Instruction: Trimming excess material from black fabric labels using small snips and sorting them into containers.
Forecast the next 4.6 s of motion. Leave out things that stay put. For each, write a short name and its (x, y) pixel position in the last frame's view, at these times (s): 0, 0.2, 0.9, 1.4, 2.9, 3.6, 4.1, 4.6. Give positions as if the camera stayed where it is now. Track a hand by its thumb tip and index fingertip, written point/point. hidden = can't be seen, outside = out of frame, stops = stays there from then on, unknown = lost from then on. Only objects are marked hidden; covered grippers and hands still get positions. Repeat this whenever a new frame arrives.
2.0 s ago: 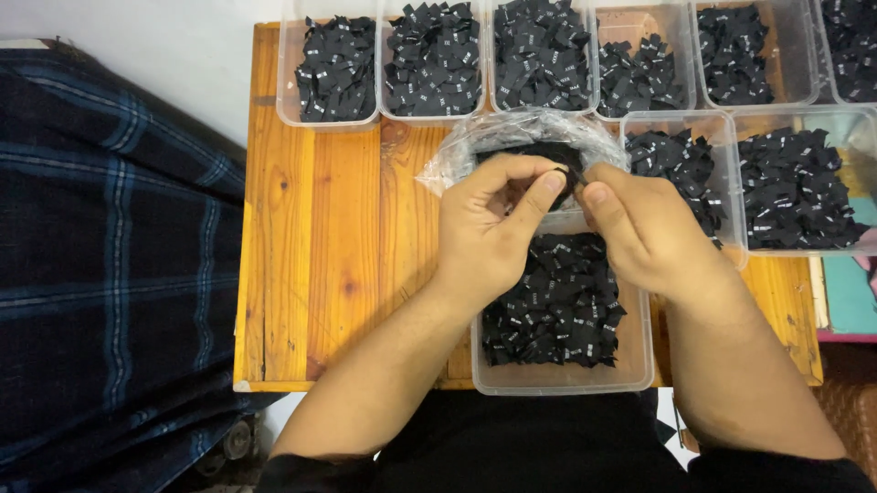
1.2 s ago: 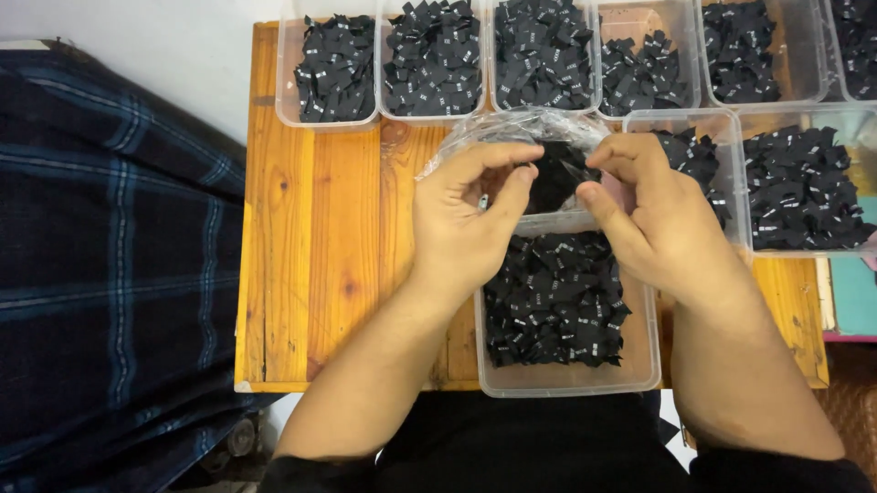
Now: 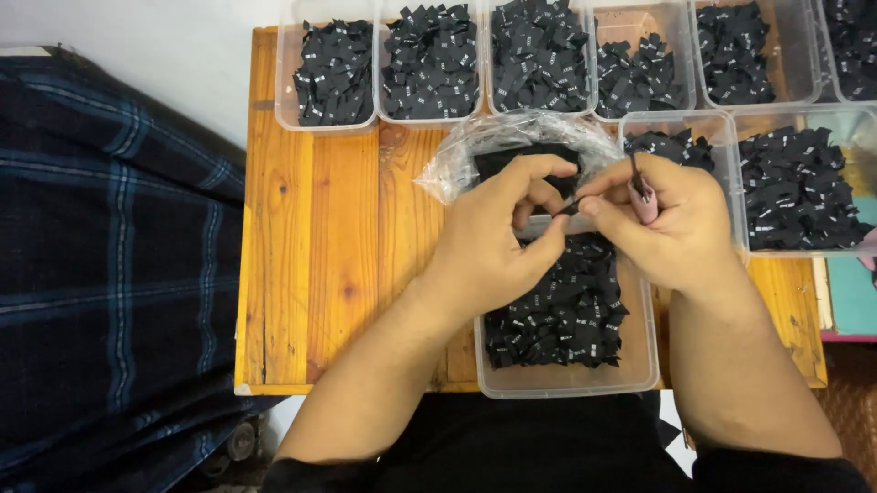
pink-handled thread snips: (643, 196) (644, 190) (641, 191) (640, 192) (573, 211) (571, 206) stops
small black fabric label: (570, 208) (571, 201) (573, 196) (575, 196) (560, 200) stops
left hand: (561, 226)/(571, 173) (564, 218)/(570, 172) (571, 209)/(570, 191) (569, 204)/(572, 192) (554, 204)/(554, 210) (552, 201)/(556, 197) stops
right hand: (585, 202)/(588, 196) (592, 193)/(610, 199) (585, 196)/(587, 189) (589, 196)/(587, 189) (577, 224)/(579, 235) (577, 220)/(579, 230) (574, 220)/(577, 228) (576, 209)/(565, 226)

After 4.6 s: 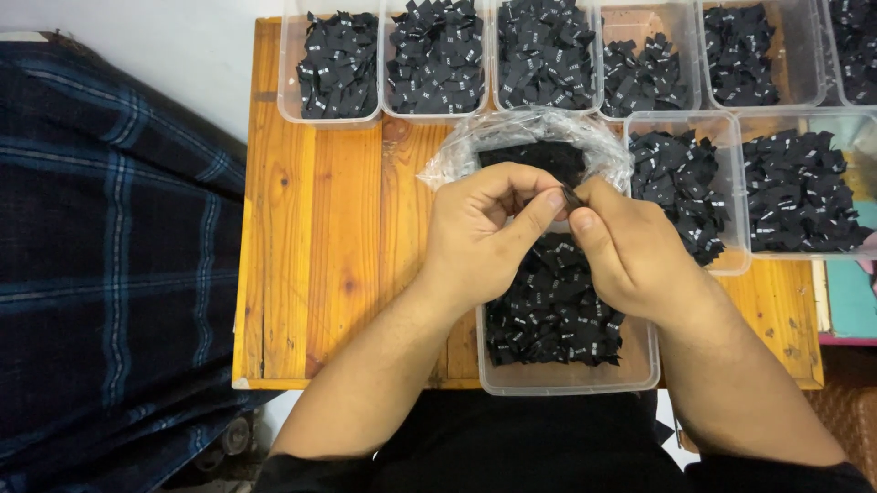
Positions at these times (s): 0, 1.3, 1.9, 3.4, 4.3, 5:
pink-handled thread snips: (574, 200) (665, 179) (637, 194) outside (692, 160) (670, 166)
small black fabric label: (565, 192) (527, 165) (565, 186) hidden hidden hidden
left hand: (560, 191)/(562, 192) (511, 157)/(535, 148) (551, 194)/(563, 176) (597, 489)/outside (523, 226)/(542, 231) (500, 218)/(536, 219)
right hand: (584, 207)/(570, 224) (676, 148)/(643, 182) (583, 196)/(587, 185) outside (632, 139)/(626, 142) (610, 160)/(613, 147)

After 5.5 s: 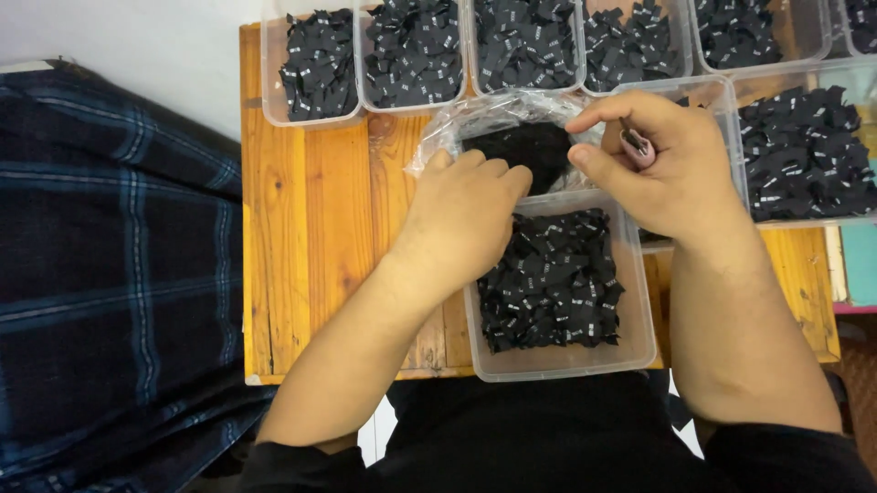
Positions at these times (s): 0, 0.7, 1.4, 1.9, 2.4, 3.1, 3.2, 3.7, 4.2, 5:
pink-handled thread snips: (636, 145) (608, 158) (626, 146) (582, 151) (555, 164) (550, 169) stops
small black fabric label: hidden (538, 161) (555, 158) (526, 146) (529, 151) (519, 151) stops
left hand: (493, 203)/(509, 202) (525, 170)/(531, 183) (541, 159)/(546, 147) (517, 150)/(518, 139) (521, 156)/(526, 146) (514, 155)/(521, 150) stops
right hand: (576, 147)/(576, 131) (547, 177)/(552, 153) (565, 157)/(568, 146) (569, 161)/(546, 161) (557, 169)/(547, 168) (555, 175)/(547, 182) stops

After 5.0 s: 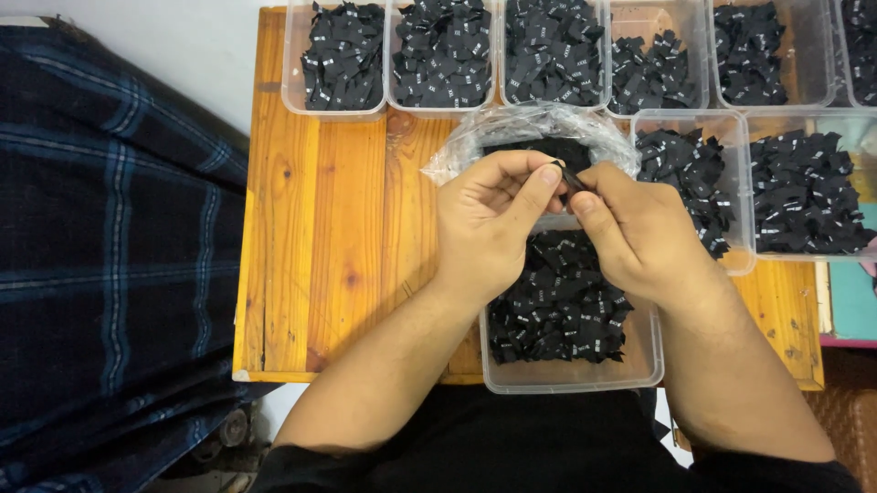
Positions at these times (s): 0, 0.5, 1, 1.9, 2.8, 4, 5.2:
pink-handled thread snips: (578, 183) (578, 185) (582, 186) (582, 186) (581, 187) (579, 186) (653, 173)
small black fabric label: (559, 164) (557, 165) (566, 172) (564, 171) (568, 176) (568, 177) (586, 199)
left hand: (555, 169)/(560, 164) (553, 168)/(556, 164) (560, 176)/(564, 170) (557, 173)/(562, 170) (562, 180)/(567, 178) (562, 181)/(568, 184) (575, 201)/(580, 197)
right hand: (585, 191)/(573, 202) (587, 194)/(574, 200) (591, 193)/(578, 200) (592, 193)/(578, 200) (592, 194)/(577, 202) (587, 193)/(577, 207) (625, 191)/(600, 172)

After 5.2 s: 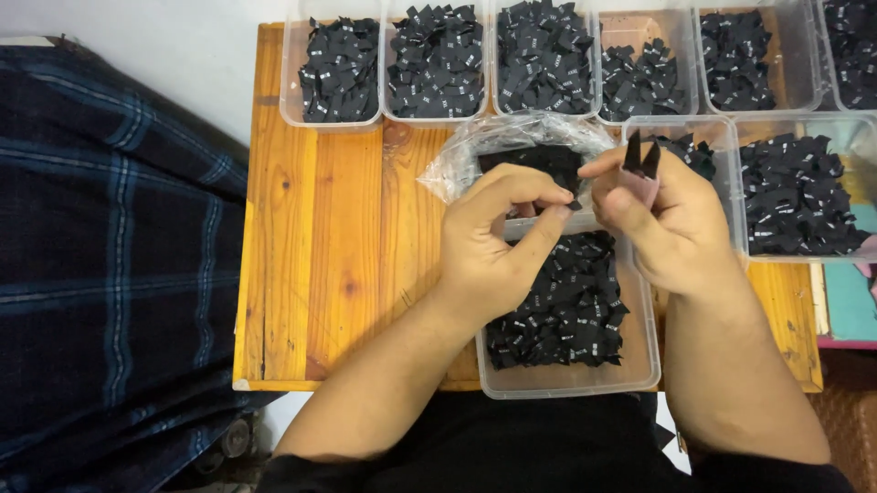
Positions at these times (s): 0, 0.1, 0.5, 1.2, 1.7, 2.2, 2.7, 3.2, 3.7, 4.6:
pink-handled thread snips: (639, 178) (631, 178) (650, 185) (651, 195) (648, 198) (649, 200) (642, 181) (591, 195) (580, 203) (581, 208)
small black fabric label: (573, 204) (568, 207) (566, 199) (579, 203) (573, 195) (575, 200) (573, 187) (548, 180) (557, 186) (563, 193)
left hand: (562, 206)/(567, 202) (553, 207)/(566, 204) (568, 214)/(546, 192) (567, 214)/(564, 179) (568, 205)/(564, 180) (571, 211)/(565, 182) (567, 204)/(568, 183) (538, 185)/(544, 170) (548, 198)/(552, 185) (557, 206)/(557, 192)
right hand: (611, 196)/(588, 177) (600, 192)/(585, 181) (597, 193)/(589, 188) (587, 205)/(591, 194) (584, 192)/(588, 193) (581, 203)/(585, 194) (615, 195)/(592, 178) (597, 209)/(569, 193) (585, 216)/(575, 205) (586, 221)/(573, 217)

